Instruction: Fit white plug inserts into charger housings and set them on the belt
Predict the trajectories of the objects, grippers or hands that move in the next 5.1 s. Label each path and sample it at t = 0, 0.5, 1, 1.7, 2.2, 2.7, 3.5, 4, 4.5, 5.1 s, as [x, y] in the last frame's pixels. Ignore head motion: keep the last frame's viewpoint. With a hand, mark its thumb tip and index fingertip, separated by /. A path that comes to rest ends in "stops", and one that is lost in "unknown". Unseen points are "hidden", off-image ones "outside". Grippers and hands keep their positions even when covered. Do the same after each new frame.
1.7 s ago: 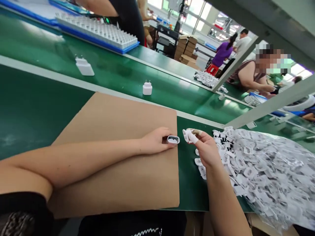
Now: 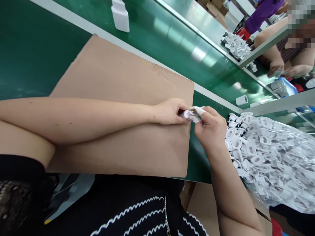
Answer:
white charger housing: [184, 115] [197, 118] [203, 54] outside stops
white charger housing: [242, 100] [242, 100] [242, 100] [242, 100] [234, 91] [208, 117] [195, 108] [200, 109] [217, 88] hidden
white two-pin plug insert: [188, 115] [202, 114] [208, 48] outside stops
white two-pin plug insert: hidden hidden [299, 152] [244, 133] [275, 126] [237, 115] [206, 105] [202, 111] [216, 84] hidden
left hand: [190, 122]/[185, 120] [193, 122]/[190, 117] [190, 63]/[189, 57] [212, 87]/[230, 83] [211, 93]/[212, 89] [192, 126]/[191, 119] [191, 123]/[188, 121] [192, 123]/[187, 121] [195, 97]/[194, 89] [194, 75]/[209, 59]
right hand: [199, 117]/[191, 113] [203, 115]/[208, 101] [220, 135]/[211, 130] [206, 128]/[196, 125] [223, 111]/[221, 106] [204, 117]/[202, 108] [201, 117]/[194, 108] [199, 119]/[190, 110] [220, 116]/[229, 105] [223, 118]/[228, 107]

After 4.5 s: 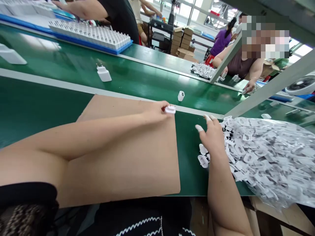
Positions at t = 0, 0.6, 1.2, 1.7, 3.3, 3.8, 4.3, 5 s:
white charger housing: [170, 111] [52, 62] stops
white charger housing: [181, 96] [181, 96] [174, 125] [170, 132] [153, 85] [143, 83] [115, 76] [115, 76]
white two-pin plug insert: [171, 108] [44, 54] stops
white two-pin plug insert: hidden [205, 125] [190, 127] [175, 129] [154, 81] [143, 79] [133, 76] [113, 70]
left hand: [173, 117]/[171, 111] [171, 101]/[179, 87] [179, 131]/[176, 126] [177, 140]/[177, 133] [156, 88]/[156, 84] [147, 88]/[145, 83] [142, 82]/[133, 64] [176, 99]/[176, 96]
right hand: [198, 126]/[203, 116] [202, 128]/[204, 117] [189, 126]/[189, 122] [182, 132]/[180, 127] unknown

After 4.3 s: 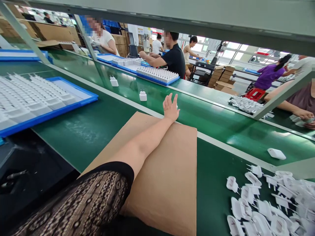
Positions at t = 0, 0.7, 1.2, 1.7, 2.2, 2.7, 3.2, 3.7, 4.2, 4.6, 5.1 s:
white charger housing: [277, 154] [277, 154] [277, 154] [277, 154] [250, 145] [230, 156] [195, 161] [189, 162] [181, 158] [180, 159] [192, 168]
white two-pin plug insert: [174, 106] [162, 101] [162, 101] [162, 101] [162, 101] [162, 101] [162, 101] [162, 101] [162, 101] [162, 101] hidden
white two-pin plug insert: [232, 184] [228, 185] [217, 180] [205, 179] [201, 185] [206, 196] [209, 174] [198, 164] [183, 159] [186, 161] [197, 168]
left hand: [178, 109]/[175, 95] [207, 131]/[207, 127] [184, 178]/[201, 146] [222, 150]/[221, 135] [235, 145]/[235, 137] [209, 153]/[208, 142] [196, 175]/[199, 164] [196, 177]/[199, 170] [195, 175]/[193, 172] [195, 174]/[191, 170] [199, 176]/[195, 170]

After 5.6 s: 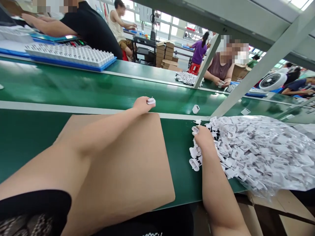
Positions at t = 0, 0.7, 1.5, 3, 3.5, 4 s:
white charger housing: [151, 102] [26, 95] stops
white charger housing: [196, 109] [196, 109] [154, 139] [153, 146] [157, 150] [159, 149]
white two-pin plug insert: [152, 100] [17, 86] stops
white two-pin plug insert: [195, 130] [186, 125] [165, 137] [159, 142] [160, 144] [162, 143]
white two-pin plug insert: hidden hidden hidden hidden [188, 135] [179, 137]
left hand: [155, 107]/[152, 105] [181, 111]/[188, 99] [163, 147]/[163, 137] [162, 149]/[157, 147] [163, 150]/[163, 145] [163, 147]/[161, 145]
right hand: [198, 134]/[195, 129] [183, 125]/[187, 124] [167, 135]/[168, 129] [166, 144]/[161, 143] [187, 141]/[186, 132] [177, 139]/[178, 132]

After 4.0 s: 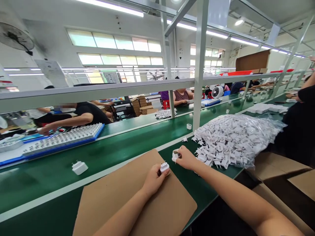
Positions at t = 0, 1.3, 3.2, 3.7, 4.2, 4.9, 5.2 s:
white charger housing: [164, 168] [141, 141] [74, 173] stops
white charger housing: [189, 127] [189, 127] [156, 167] [158, 167] [159, 166] [154, 169] [154, 170]
white two-pin plug insert: [164, 165] [139, 140] [72, 170] stops
white two-pin plug insert: [175, 156] [174, 166] [165, 161] [166, 164] [167, 166] [151, 168] [151, 168]
left hand: [167, 169]/[166, 170] [144, 143]/[134, 137] [167, 174]/[160, 160] [166, 172]/[164, 167] [166, 170]/[163, 169] stops
right hand: [175, 158]/[173, 153] [180, 164]/[177, 169] [173, 159]/[172, 157] unknown

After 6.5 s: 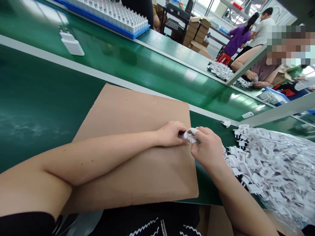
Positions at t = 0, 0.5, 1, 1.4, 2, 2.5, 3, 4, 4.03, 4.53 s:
white charger housing: [184, 136] [191, 140] [195, 143] [195, 134] [186, 89] [179, 82] stops
white charger housing: [248, 115] [248, 115] [248, 115] [248, 115] [248, 115] [248, 115] [230, 109] [200, 144] [199, 144] [191, 143]
white two-pin plug insert: [188, 136] [195, 137] [201, 140] [201, 133] [190, 85] [182, 76] stops
white two-pin plug insert: hidden hidden [216, 127] [203, 144] [193, 149] [188, 163] [192, 160] [200, 140] [199, 140] [194, 139]
left hand: [189, 143]/[184, 140] [190, 146]/[189, 139] [190, 145]/[191, 138] [191, 137]/[190, 131] [182, 91]/[176, 83] [222, 110]/[226, 95] [218, 112]/[219, 105] [197, 149]/[192, 144] stops
right hand: [198, 141]/[190, 136] [202, 130]/[202, 118] [217, 135]/[216, 124] [198, 149]/[201, 140] [188, 156]/[192, 150] [190, 168]/[191, 166] [186, 163]/[184, 161] [205, 142]/[203, 136] [204, 142]/[201, 136] [202, 141]/[196, 135]

